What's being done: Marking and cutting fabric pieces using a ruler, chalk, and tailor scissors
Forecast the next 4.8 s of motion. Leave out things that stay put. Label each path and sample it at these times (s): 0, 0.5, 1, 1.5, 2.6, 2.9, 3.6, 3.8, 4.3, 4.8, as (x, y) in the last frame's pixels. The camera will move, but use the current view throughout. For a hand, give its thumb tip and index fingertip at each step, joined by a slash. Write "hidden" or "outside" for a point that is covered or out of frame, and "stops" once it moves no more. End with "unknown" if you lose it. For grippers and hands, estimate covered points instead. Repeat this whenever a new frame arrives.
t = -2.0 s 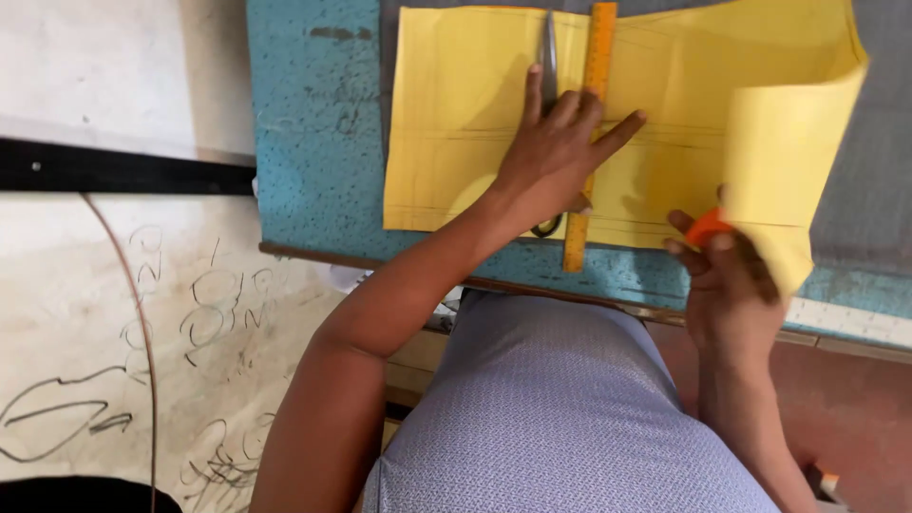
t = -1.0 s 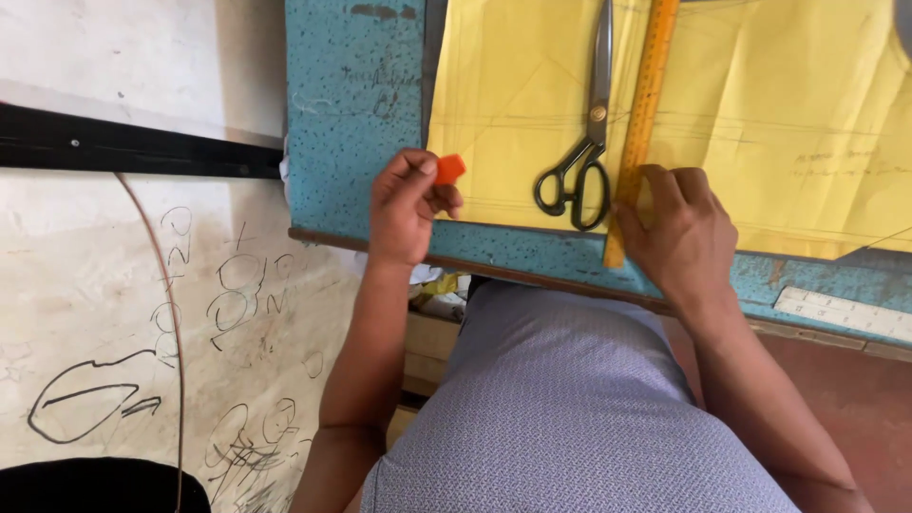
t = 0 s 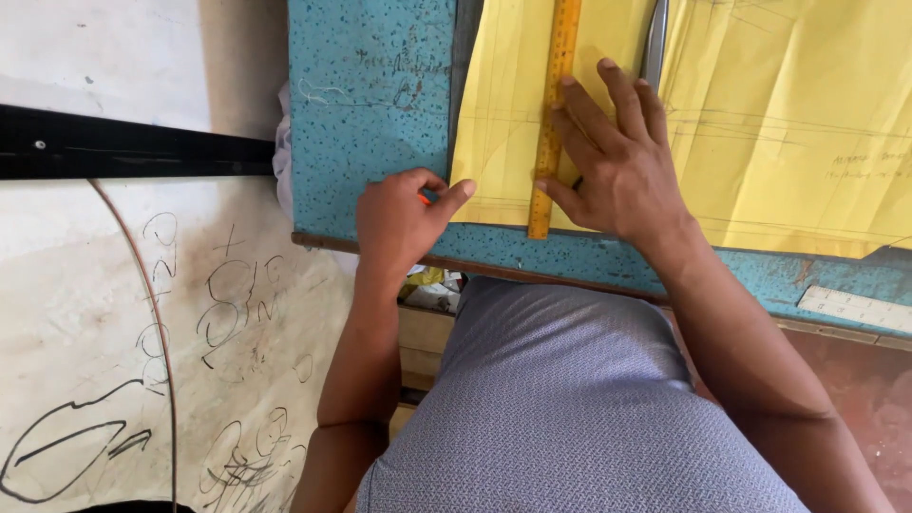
yellow paper pattern: (712, 121) (718, 116) (730, 123) (713, 117) (709, 119) (709, 120) (723, 123) (727, 121) (766, 106) outside
orange ruler: (557, 86) (569, 85) (569, 85) (569, 85) (569, 85) (569, 85) (580, 49) (655, 51) (744, 57) (799, 157)
orange tailor's chalk: (425, 197) (453, 210) (557, 218) hidden hidden (532, 169) (469, 133) (479, 122) (567, 55) hidden
black-handled tailor scissors: (651, 71) (651, 71) (651, 71) (651, 71) (651, 71) (651, 71) (651, 71) (651, 71) (683, 177) (698, 160)
left hand: (472, 186)/(446, 201) (502, 197)/(489, 213) (606, 209)/(587, 220) (507, 167)/(515, 123) (547, 103)/(549, 83) (542, 145)/(544, 132) (505, 133)/(485, 148) (516, 129)/(499, 139) (616, 61)/(593, 70) unknown
right hand: (530, 179)/(557, 109) (553, 183)/(567, 108) (577, 175)/(587, 117) (565, 181)/(581, 110) (572, 182)/(584, 111) (581, 178)/(587, 116) (608, 148)/(614, 86) (646, 146)/(672, 107) (697, 138)/(725, 154) (787, 214)/(818, 188)

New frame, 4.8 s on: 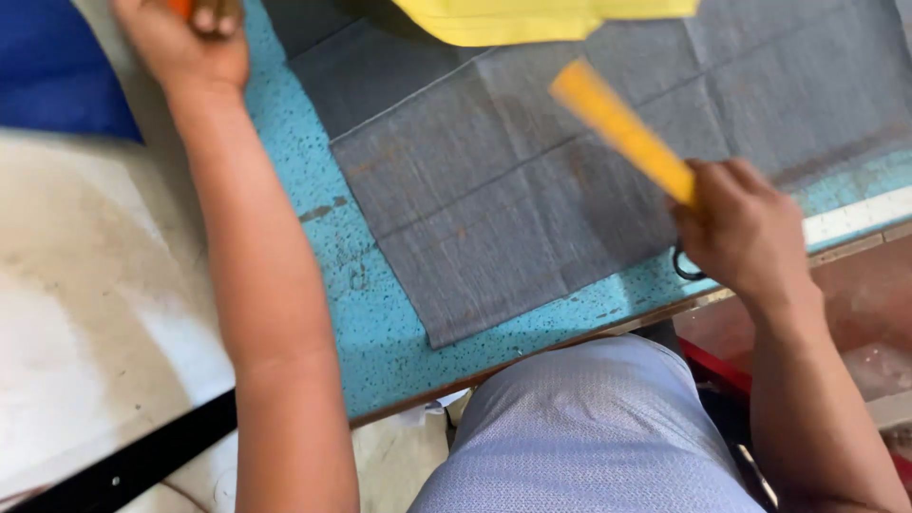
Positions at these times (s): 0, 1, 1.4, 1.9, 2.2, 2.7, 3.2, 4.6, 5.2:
yellow paper pattern: (469, 72) (345, 1) outside outside outside outside outside outside hidden
orange ruler: (658, 161) (578, 121) outside outside outside outside (519, 122) hidden hidden
black-handled tailor scissors: (687, 259) (687, 259) (687, 259) (687, 259) (687, 259) (687, 259) (687, 259) (687, 259) (590, 202)
right hand: (681, 206)/(687, 176) (613, 158)/(596, 118) outside outside outside outside (535, 117)/(530, 120) (766, 230)/(763, 215) (658, 232)/(659, 207)

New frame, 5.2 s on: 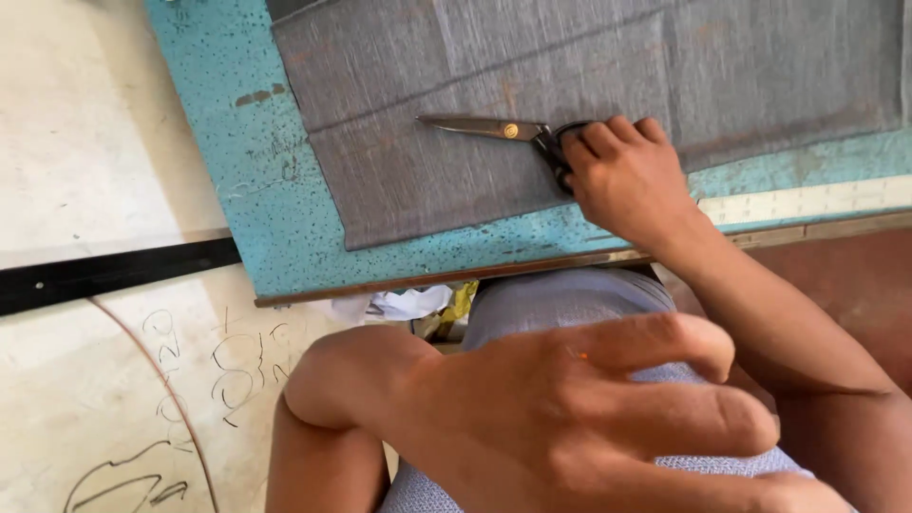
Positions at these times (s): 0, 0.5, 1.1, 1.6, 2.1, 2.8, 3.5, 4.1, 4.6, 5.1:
black-handled tailor scissors: (510, 130) (504, 131) (504, 131) (504, 131) (505, 132) (491, 171) (525, 301) (439, 329) (362, 306) (356, 297)
brown notched metal weight: hidden hidden outside (704, 25) (660, 47) (660, 47) hidden hidden hidden hidden
left hand: outside/(808, 492) (339, 213)/(335, 183) (341, 244)/(322, 226) (335, 248)/(315, 226) (327, 248)/(313, 230) (326, 248)/(313, 226) (362, 256)/(347, 243) (354, 253)/(342, 247) (336, 245)/(331, 244) (321, 242)/(322, 241)

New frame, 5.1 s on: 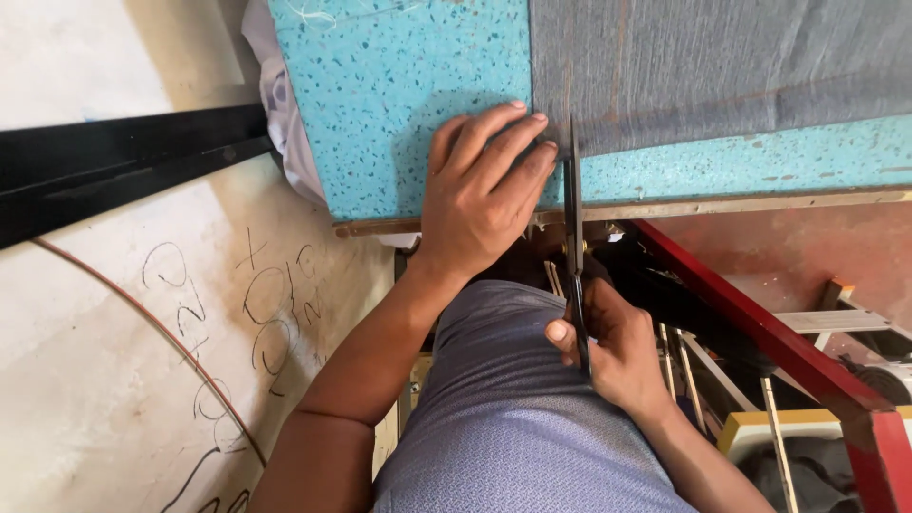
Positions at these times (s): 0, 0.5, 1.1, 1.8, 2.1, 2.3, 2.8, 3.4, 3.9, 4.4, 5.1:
black-handled tailor scissors: (574, 245) (575, 233) (573, 221) (572, 170) (579, 140) (580, 137) (586, 85) (583, 20) outside outside outside
left hand: (552, 150)/(548, 148) (551, 158)/(550, 155) (548, 159)/(548, 154) (547, 160)/(550, 151) (547, 158)/(552, 148) (547, 158)/(551, 150) (550, 158)/(557, 143) (546, 155)/(560, 145) (549, 141)/(559, 134) (551, 160)/(556, 152) (550, 165)/(551, 162)
right hand: (550, 323)/(573, 332) (551, 309)/(564, 315) (544, 296)/(561, 304) (545, 251)/(560, 269) (557, 224)/(565, 251) (555, 219)/(566, 248) (563, 166)/(578, 205) (567, 106)/(585, 161) (557, 56)/(578, 110) (556, 1)/(582, 72) outside

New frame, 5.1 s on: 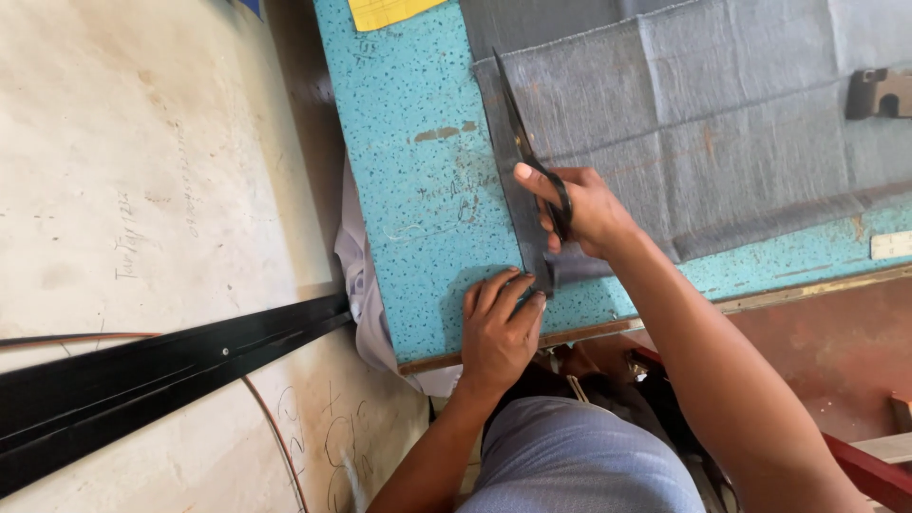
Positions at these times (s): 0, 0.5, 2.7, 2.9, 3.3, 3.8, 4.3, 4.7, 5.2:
black-handled tailor scissors: (524, 145) (528, 153) (880, 158) outside outside outside outside outside outside
right hand: (513, 164)/(539, 206) (514, 173)/(544, 208) outside/(891, 208) outside outside outside outside outside outside

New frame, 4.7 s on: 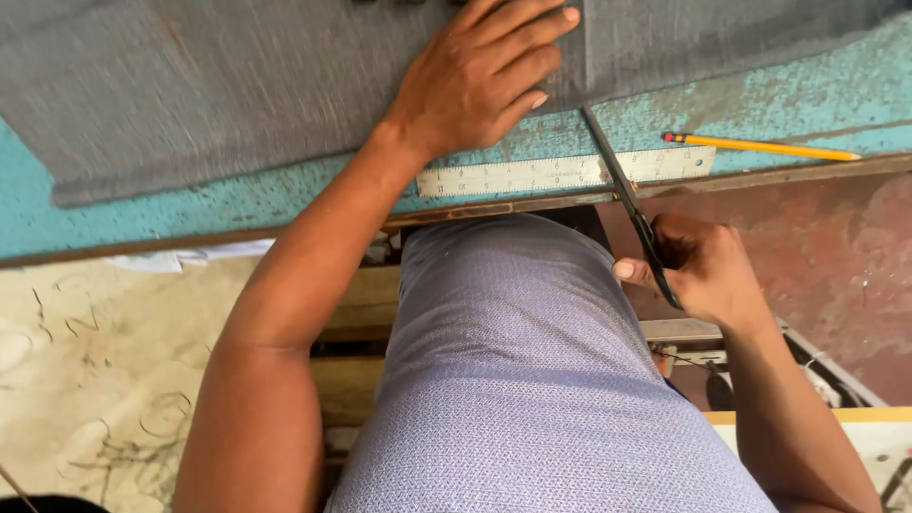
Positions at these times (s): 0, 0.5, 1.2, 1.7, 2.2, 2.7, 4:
black-handled tailor scissors: (628, 197) (611, 181) (615, 178) (613, 174) (616, 176) (609, 175) (566, 163)
left hand: (547, 94)/(551, 65) (541, 96)/(542, 67) (538, 85)/(534, 64) (539, 84)/(531, 67) (539, 82)/(532, 67) (539, 85)/(530, 68) (539, 62)/(532, 59)
right hand: (616, 266)/(687, 267) (597, 254)/(655, 264) (599, 254)/(669, 255) (597, 249)/(672, 248) (603, 250)/(677, 252) (595, 244)/(661, 251) (528, 233)/(571, 257)

